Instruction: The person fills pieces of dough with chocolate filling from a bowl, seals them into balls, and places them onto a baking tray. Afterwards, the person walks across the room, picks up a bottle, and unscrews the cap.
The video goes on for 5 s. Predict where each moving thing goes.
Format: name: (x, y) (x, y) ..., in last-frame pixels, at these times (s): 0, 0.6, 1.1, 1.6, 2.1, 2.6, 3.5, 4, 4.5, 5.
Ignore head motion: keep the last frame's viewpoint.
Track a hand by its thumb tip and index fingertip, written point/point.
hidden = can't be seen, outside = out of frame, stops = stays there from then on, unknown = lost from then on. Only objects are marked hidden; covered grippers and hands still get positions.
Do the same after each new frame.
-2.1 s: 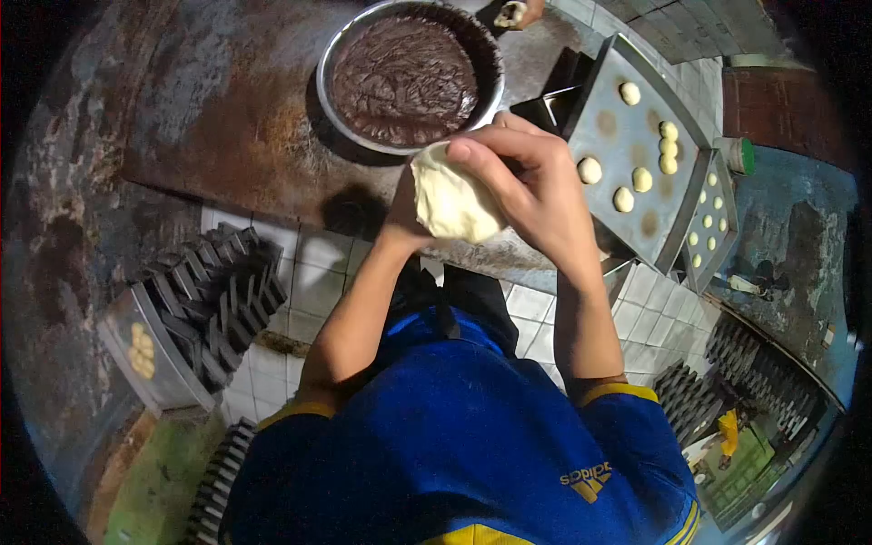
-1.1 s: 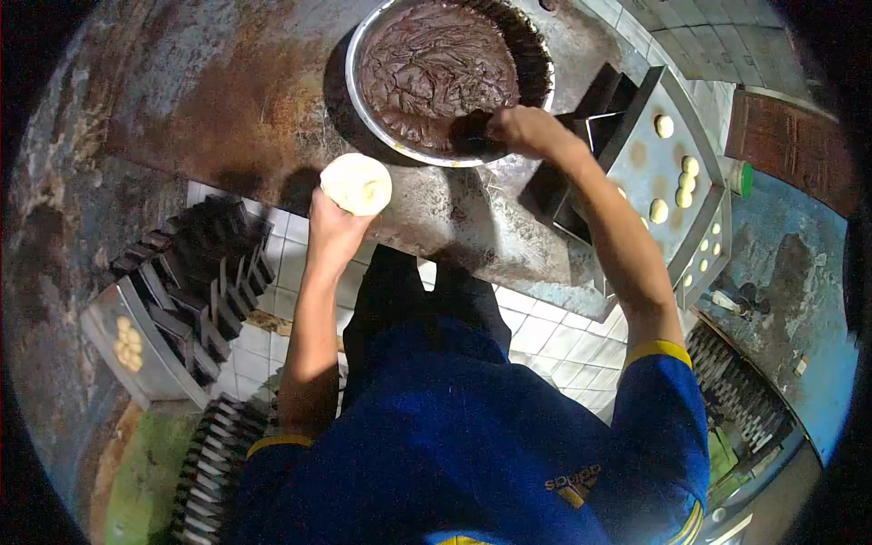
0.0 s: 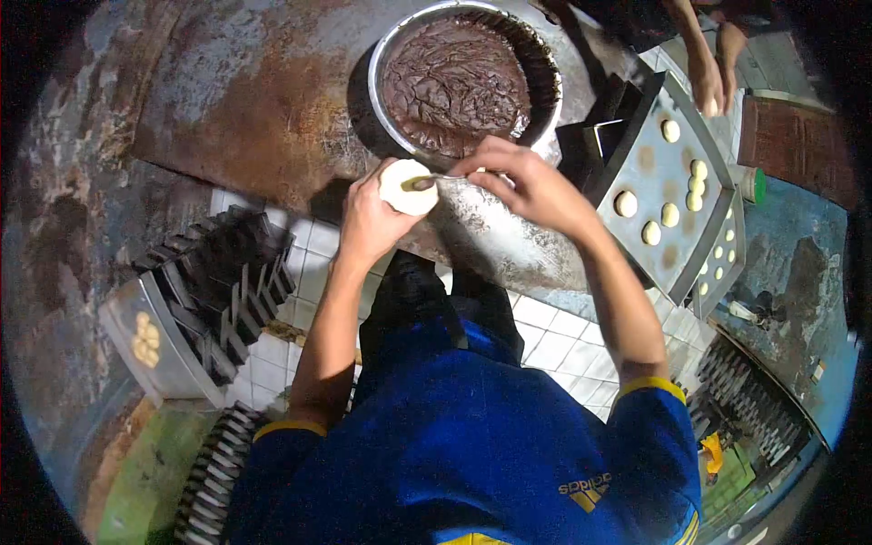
pale dough piece: (407, 188) (429, 183) (532, 226) (643, 271) (690, 280) (725, 294) (694, 286) (683, 272) (674, 260) (674, 260)
metal spoon: (435, 178) (493, 218) (512, 237) stops
left hand: (433, 200)/(414, 173) (451, 201)/(446, 185) (573, 282)/(574, 246) (676, 301)/(682, 274) (728, 322)/(726, 301) (767, 352)/(773, 342) (717, 314)/(727, 287) (676, 287)/(692, 236) (647, 275)/(649, 236) (679, 208)/(665, 215)
right hand: (476, 185)/(461, 173) (510, 239)/(509, 224) (586, 263)/(582, 239) (685, 339)/(709, 305) (723, 339)/(743, 314) (750, 336)/(748, 318) (724, 323)/(731, 303) (677, 272)/(688, 252) (676, 230)/(682, 220) (685, 270)/(685, 244)

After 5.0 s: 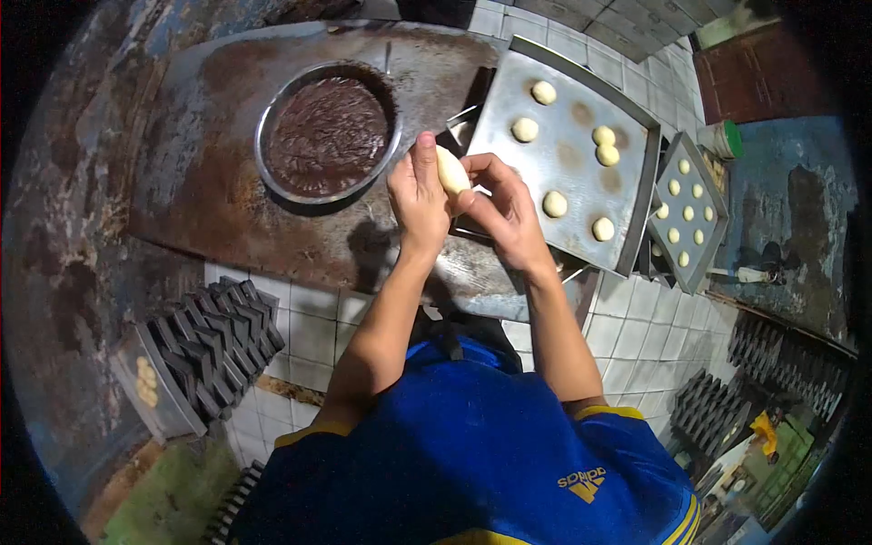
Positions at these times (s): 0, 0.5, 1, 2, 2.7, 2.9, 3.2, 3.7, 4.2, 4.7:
pale dough piece: (451, 172) (315, 187) (298, 234) (248, 227) (270, 215) (266, 211) (267, 206) (315, 226) (429, 247) (513, 218)
metal spoon: (405, 251) (405, 251) (392, 247) (347, 168) (243, 201) (244, 204) (335, 218) hidden hidden hidden
left hand: (422, 140)/(446, 158) (273, 167)/(291, 168) (298, 242)/(289, 215) (250, 229)/(246, 216) (269, 218)/(261, 199) (266, 214)/(257, 199) (270, 208)/(268, 197) (323, 262)/(337, 227) (438, 234)/(450, 226) (538, 231)/(535, 212)
right hand: (448, 197)/(450, 171) (278, 153)/(280, 172) (412, 253)/(413, 246) (359, 150)/(366, 155) (274, 198)/(253, 195) (285, 215)/(249, 202) (365, 241)/(350, 223) (301, 237)/(308, 212) (422, 281)/(415, 190) (557, 248)/(564, 197)

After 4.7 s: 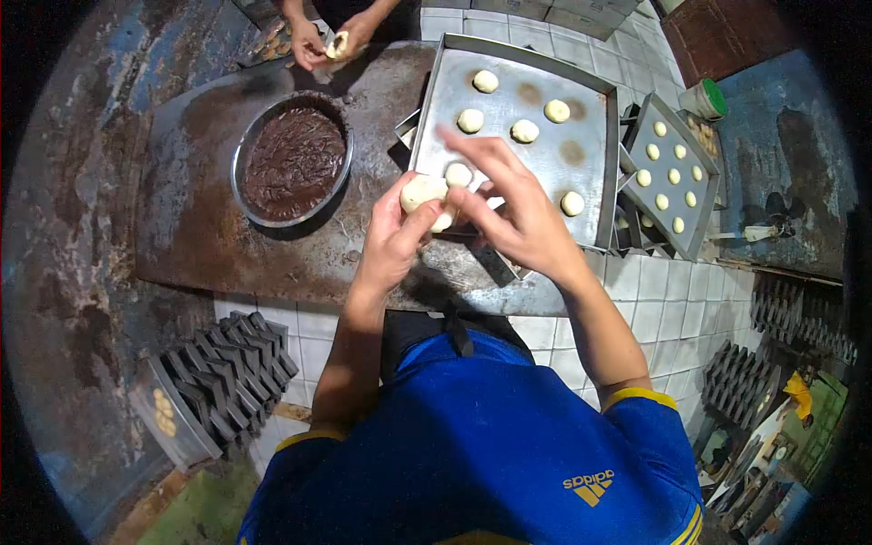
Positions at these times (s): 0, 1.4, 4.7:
pale dough piece: (426, 199) (504, 174) hidden
left hand: (438, 202)/(441, 187) (526, 182)/(513, 127) unknown
right hand: (444, 211)/(438, 160) (564, 211)/(558, 173) unknown

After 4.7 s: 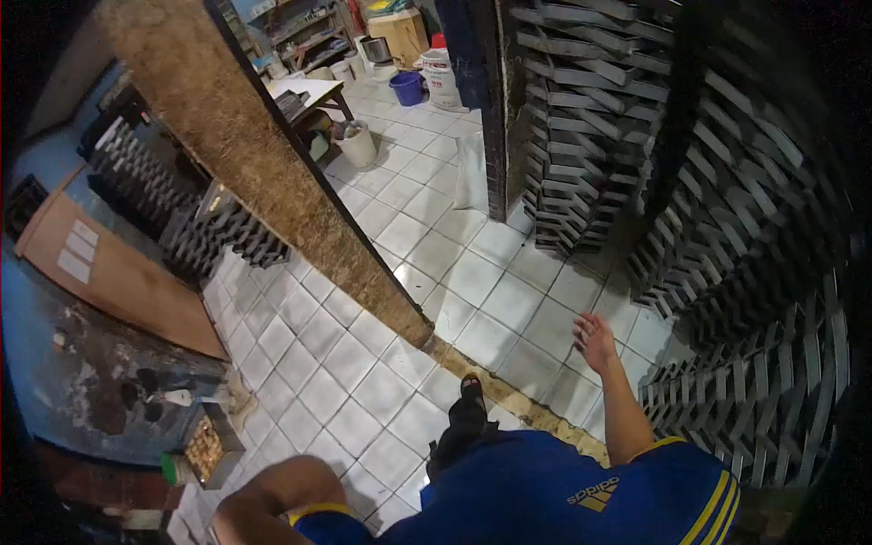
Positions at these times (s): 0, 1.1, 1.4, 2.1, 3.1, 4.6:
clear plastic bottle with red cap: hidden hidden hidden (511, 47) (540, 66) (405, 8)

